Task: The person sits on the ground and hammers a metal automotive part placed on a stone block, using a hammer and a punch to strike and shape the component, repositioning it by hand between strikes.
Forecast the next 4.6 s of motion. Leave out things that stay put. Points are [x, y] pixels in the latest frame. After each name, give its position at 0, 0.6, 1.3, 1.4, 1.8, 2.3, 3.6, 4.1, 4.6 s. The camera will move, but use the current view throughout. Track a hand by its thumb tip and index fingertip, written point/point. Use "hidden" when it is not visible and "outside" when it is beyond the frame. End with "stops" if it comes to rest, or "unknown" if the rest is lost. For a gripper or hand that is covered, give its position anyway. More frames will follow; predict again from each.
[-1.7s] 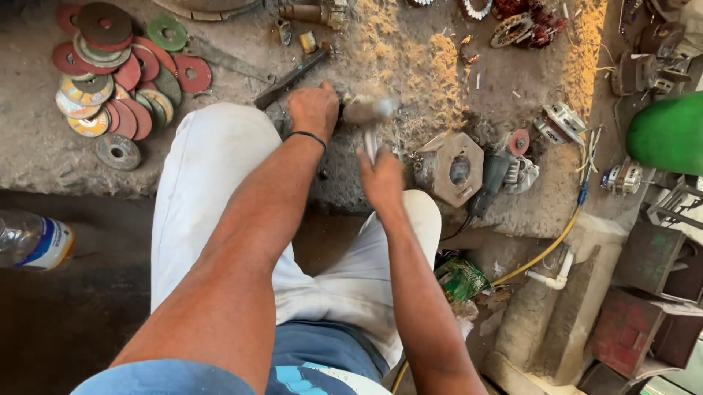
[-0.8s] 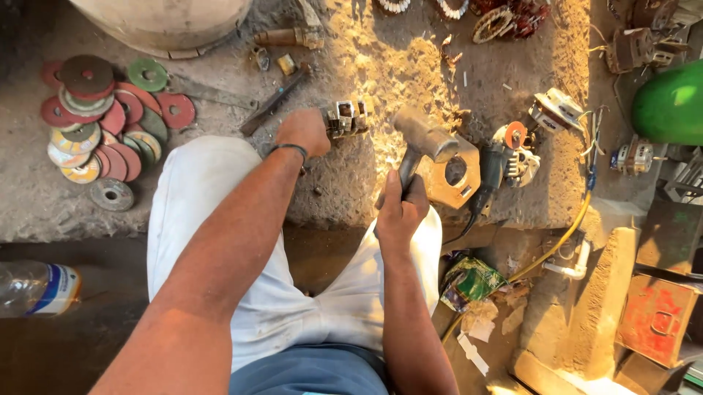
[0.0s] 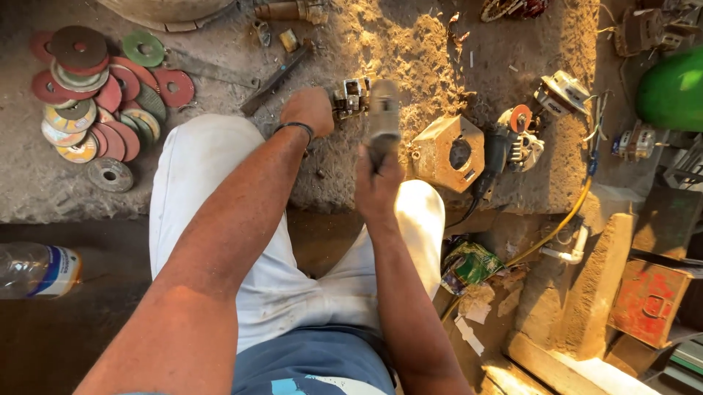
steel-handled hammer: [382, 134] [368, 135] [379, 131] [375, 131] [362, 133] [360, 135] [362, 123] [392, 118] [400, 118]
blocky metal automotive part: [351, 98] [347, 100] [361, 86] [357, 85] [351, 83] [353, 86] [346, 88] [356, 74] [328, 76]
left hand: [318, 121]/[320, 115] [318, 127]/[318, 120] [349, 110]/[345, 121] [345, 98]/[339, 112] [339, 99]/[331, 104] [306, 99]/[310, 98] [334, 130]/[325, 135] [319, 92]/[313, 73] [304, 120]/[301, 121]
right hand: [363, 149]/[370, 149] [354, 149]/[362, 145] [361, 154]/[364, 163] [358, 153]/[361, 160] [353, 156]/[362, 159] [346, 160]/[357, 161] [345, 137]/[346, 139] [374, 137]/[365, 152] [377, 139]/[376, 152]

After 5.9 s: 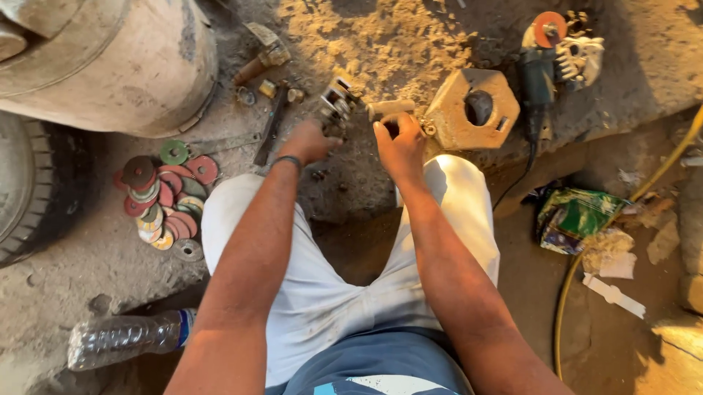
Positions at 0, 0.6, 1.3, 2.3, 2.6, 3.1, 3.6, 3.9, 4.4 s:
blocky metal automotive part: [338, 101] [335, 109] [336, 105] [319, 105] [313, 102] [317, 102] [304, 87] [312, 94] [307, 94]
dark steel chisel with blue paint: [271, 124] [308, 120] [349, 116] [354, 138] [351, 138] [355, 115] [386, 100] [383, 89] [366, 83]
left hand: [346, 141]/[322, 139] [272, 120]/[261, 105] [327, 125]/[330, 107] [315, 148]/[317, 142] [320, 149]/[314, 139] [333, 144]/[322, 139] [298, 103]/[298, 126] [318, 115]/[315, 130] [317, 123]/[309, 138]
right hand: [379, 124]/[386, 123] [362, 128]/[365, 131] [355, 120]/[347, 137] [357, 155]/[361, 167] [354, 155]/[356, 166] [355, 132]/[359, 138] [377, 120]/[380, 132] [379, 115]/[384, 130] [361, 116]/[362, 123]

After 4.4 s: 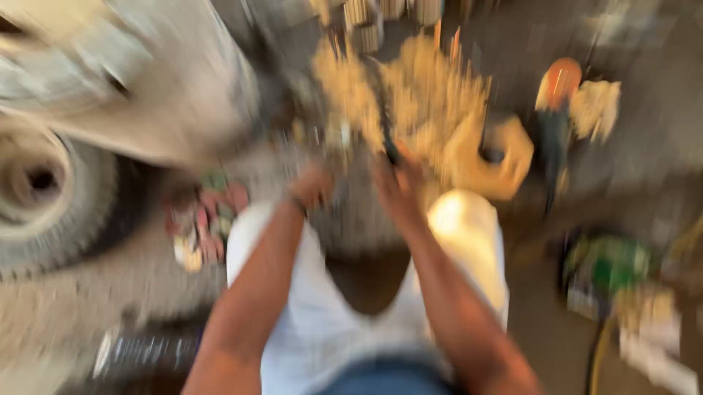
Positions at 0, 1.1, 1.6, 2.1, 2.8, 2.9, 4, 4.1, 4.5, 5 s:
blocky metal automotive part: [335, 136] [344, 135] [349, 128] [360, 148] [362, 150] [362, 149] [362, 146] [363, 147] [364, 148] [361, 154]
dark steel chisel with blue paint: [387, 129] [400, 173] [380, 178] [376, 188] stops
left hand: [342, 162]/[333, 176] [350, 158]/[333, 168] [342, 162]/[340, 146] [340, 188]/[338, 180] [351, 197]/[345, 186] [350, 196]/[346, 185] [351, 188]/[349, 179] [352, 188]/[351, 178] [352, 185]/[352, 179] [361, 191]/[355, 186]
right hand: [380, 158]/[381, 164] [388, 159]/[382, 165] [381, 179]/[398, 182] [387, 172]/[389, 176] [357, 162]/[371, 172] [356, 163]/[369, 173] [360, 155]/[370, 153] [360, 156]/[366, 154] [361, 156]/[367, 151] [367, 150]/[367, 147]

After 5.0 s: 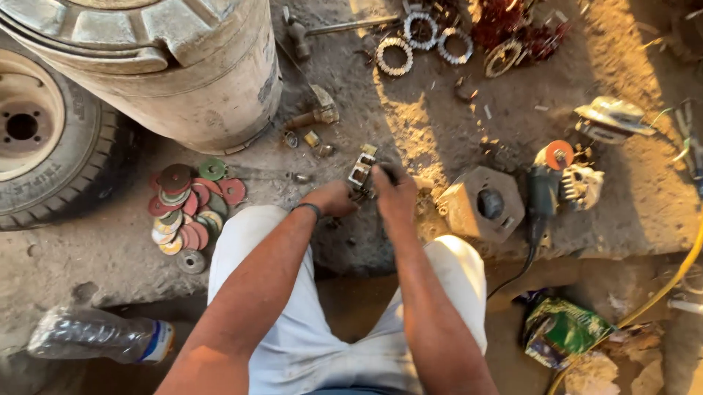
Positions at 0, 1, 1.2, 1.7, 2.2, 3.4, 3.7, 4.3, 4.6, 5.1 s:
left hand: [358, 208]/[352, 202] [362, 200]/[347, 211] [362, 196]/[347, 208] [378, 225]/[382, 213] [313, 154]/[308, 154] [304, 148]/[310, 130] [317, 129]/[300, 115] [330, 158]/[342, 147] [322, 153]/[336, 148] [321, 146]/[326, 131]
right hand: [376, 170]/[376, 167] [398, 198]/[396, 203] [392, 199]/[392, 202] [373, 199]/[370, 208] [386, 199]/[386, 206] [381, 198]/[381, 208] [373, 194]/[370, 205] [377, 200]/[380, 208] stops

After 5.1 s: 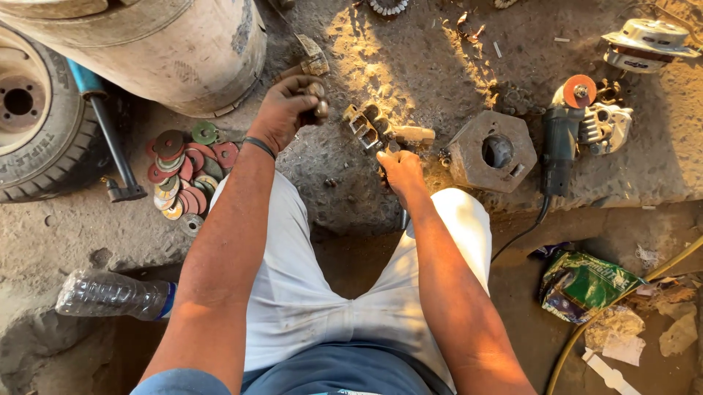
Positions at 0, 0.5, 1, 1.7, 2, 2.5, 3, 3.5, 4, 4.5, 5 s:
blocky metal automotive part: [366, 126] [367, 125] [367, 129] [370, 128] [369, 128] [367, 126] [358, 120] [350, 110] stops
dark steel chisel with blue paint: [381, 158] [381, 158] [381, 158] [381, 158] [381, 158] [381, 158] [381, 158] [385, 139] [396, 123] [377, 61] [388, 72]
short metal sleeve: [314, 91] [317, 94] [315, 109] [311, 130] stops
small shiny metal fitting: [321, 109] [314, 109] [302, 126] [287, 146] stops
left hand: [314, 99]/[318, 83] [312, 83]/[324, 81] [307, 127]/[316, 122] [279, 110]/[278, 90] [303, 99]/[294, 88] [352, 152]/[363, 115] [344, 138]/[353, 99] [348, 113]/[344, 87] [365, 142]/[376, 109] [369, 92]/[371, 87] [378, 108]/[377, 81]
right hand: [380, 155]/[385, 164] [380, 156]/[386, 165] [380, 157]/[387, 165] [379, 157]/[385, 165] [379, 159]/[385, 166] [388, 159]/[391, 152] [415, 128]/[431, 111] [390, 170]/[398, 162] [401, 153]/[402, 144] [414, 128]/[415, 138] [406, 133]/[410, 144]

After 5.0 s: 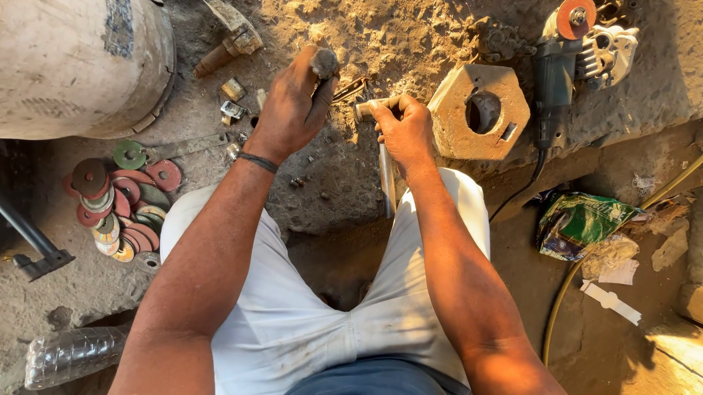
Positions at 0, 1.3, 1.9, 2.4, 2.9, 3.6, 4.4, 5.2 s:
steel-handled hammer: [382, 121] [388, 115] [384, 121] [383, 121] [427, 90] [459, 129] [444, 128] [417, 140]
dark steel chisel with blue paint: [322, 70] [358, 33] [375, 55] [378, 65] [377, 87] [353, 110] [349, 118] [343, 116]
left hand: [332, 81]/[324, 48] [344, 59]/[346, 47] [361, 89]/[369, 62] [366, 95]/[372, 80] [383, 101]/[382, 81] [401, 110]/[393, 112] [410, 115]/[400, 113] [405, 104]/[391, 112]
right hand: [373, 102]/[379, 114] [366, 126]/[385, 132] [369, 150]/[392, 140] [369, 151]/[389, 144] [415, 107]/[412, 115] [458, 137]/[457, 141] [449, 132]/[453, 132] [429, 151]/[424, 161]

